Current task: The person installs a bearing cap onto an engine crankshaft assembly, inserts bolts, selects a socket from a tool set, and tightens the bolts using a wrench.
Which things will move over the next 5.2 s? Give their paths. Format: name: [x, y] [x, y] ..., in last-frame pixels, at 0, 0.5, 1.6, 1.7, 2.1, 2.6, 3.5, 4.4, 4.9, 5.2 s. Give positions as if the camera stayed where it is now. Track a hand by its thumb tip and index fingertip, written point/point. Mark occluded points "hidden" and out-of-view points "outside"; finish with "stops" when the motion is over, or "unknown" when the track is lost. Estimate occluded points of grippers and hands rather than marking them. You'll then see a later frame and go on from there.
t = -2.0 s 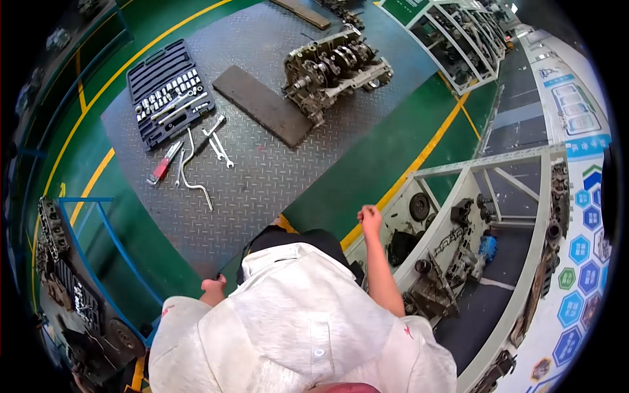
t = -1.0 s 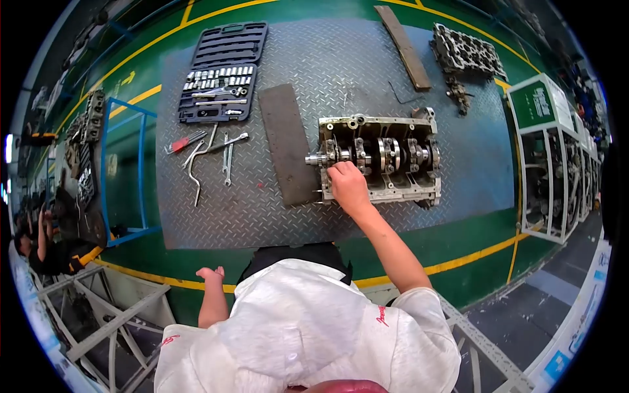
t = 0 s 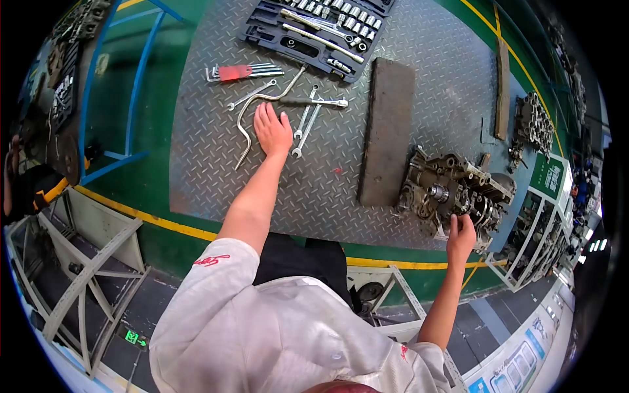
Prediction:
large chrome socket: [362, 46] [362, 46] [367, 42] [373, 41] [390, 61] [436, 132] [456, 217] stops
right hand: [455, 217]/[457, 223] [383, 74]/[387, 77] [375, 42]/[373, 38] [377, 43]/[375, 38] [392, 73]/[399, 63] [435, 147]/[446, 135] [454, 224]/[461, 219] [457, 223]/[461, 223] [457, 221]/[460, 223] [453, 220]/[459, 219]

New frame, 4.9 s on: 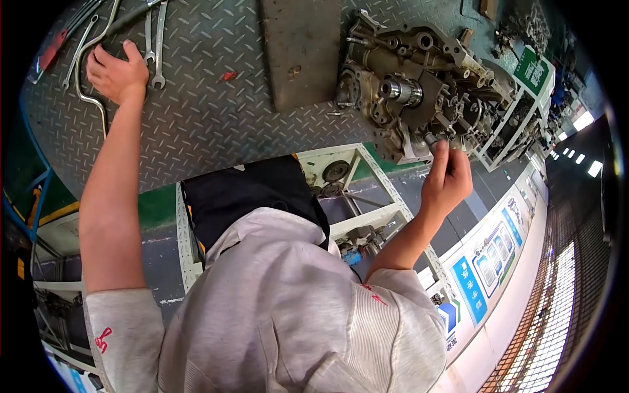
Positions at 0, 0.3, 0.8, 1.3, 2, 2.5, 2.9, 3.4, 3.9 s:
large chrome socket: [432, 141] [435, 143] [438, 141] [398, 9] hidden hidden hidden hidden hidden
smaller chrome socket: hidden hidden hidden hidden hidden hidden hidden [436, 175] [436, 147]

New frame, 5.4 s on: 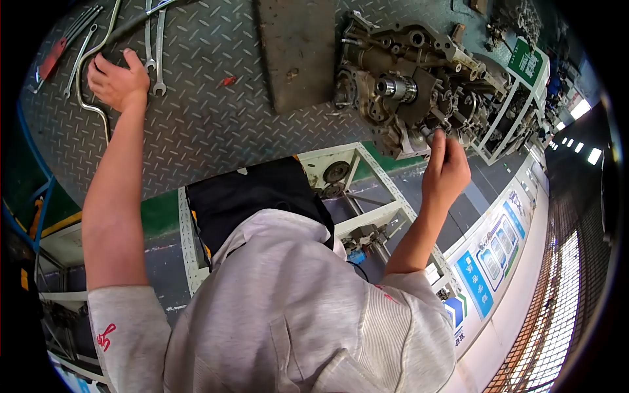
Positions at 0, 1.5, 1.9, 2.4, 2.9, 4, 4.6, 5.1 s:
bent steel speeder wrench: [83, 59] [91, 77] [215, 234] [527, 327] [539, 262] [520, 231] [505, 290] [502, 281]
right hand: [436, 137]/[438, 145] [357, 199]/[353, 203] [364, 305]/[393, 328] [495, 356]/[497, 346] [529, 316]/[518, 299] [522, 275]/[512, 268] [530, 341]/[514, 325] [524, 357]/[513, 338]

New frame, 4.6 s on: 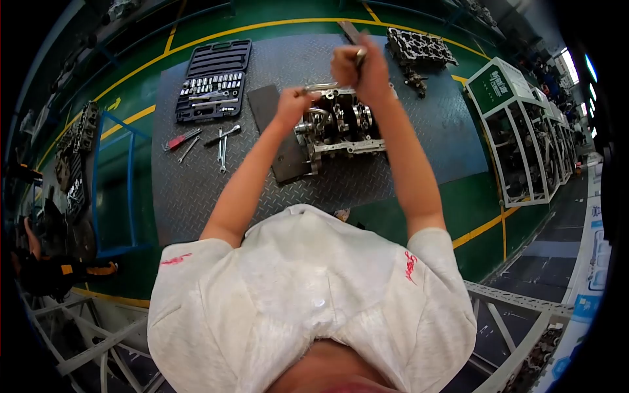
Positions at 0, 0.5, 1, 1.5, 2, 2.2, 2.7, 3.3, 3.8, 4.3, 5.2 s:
bent steel speeder wrench: [319, 88] [328, 93] [336, 97] [326, 97] [314, 98] [316, 95] [323, 86] [332, 89] [312, 70] [298, 74] [335, 44]
left hand: [316, 93]/[315, 103] [348, 85]/[347, 86] [340, 118]/[337, 121] [360, 101]/[361, 106] [318, 105]/[319, 115] [350, 95]/[348, 97] [336, 94]/[329, 100] [334, 97]/[326, 112] [308, 62]/[304, 77] [306, 67]/[304, 80] [325, 49]/[321, 76]
right hand: [356, 34]/[357, 67] [304, 42]/[309, 64] [354, 35]/[358, 59] [333, 47]/[338, 70] [337, 49]/[343, 74] [324, 39]/[330, 63] [352, 46]/[347, 71] [363, 36]/[360, 59] [341, 38]/[338, 62] [331, 26]/[331, 52] outside/[349, 12]

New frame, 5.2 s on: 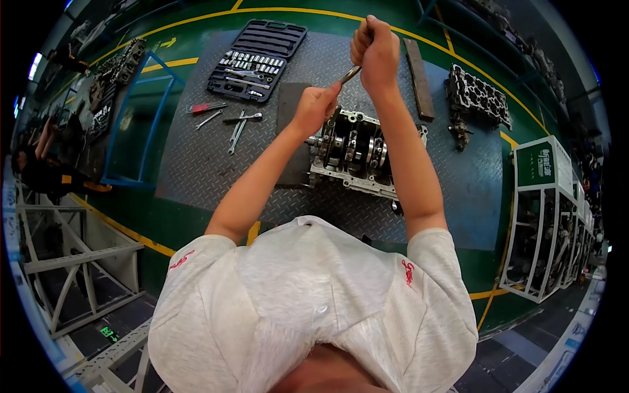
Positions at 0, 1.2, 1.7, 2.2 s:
bent steel speeder wrench: [344, 80] hidden [331, 85] hidden
left hand: [335, 80]/[322, 110] [330, 74]/[339, 74] [340, 95]/[341, 97] [361, 70]/[361, 78]
right hand: [372, 17]/[371, 43] [345, 33]/[343, 58] [363, 36]/[366, 63] [348, 24]/[348, 50]

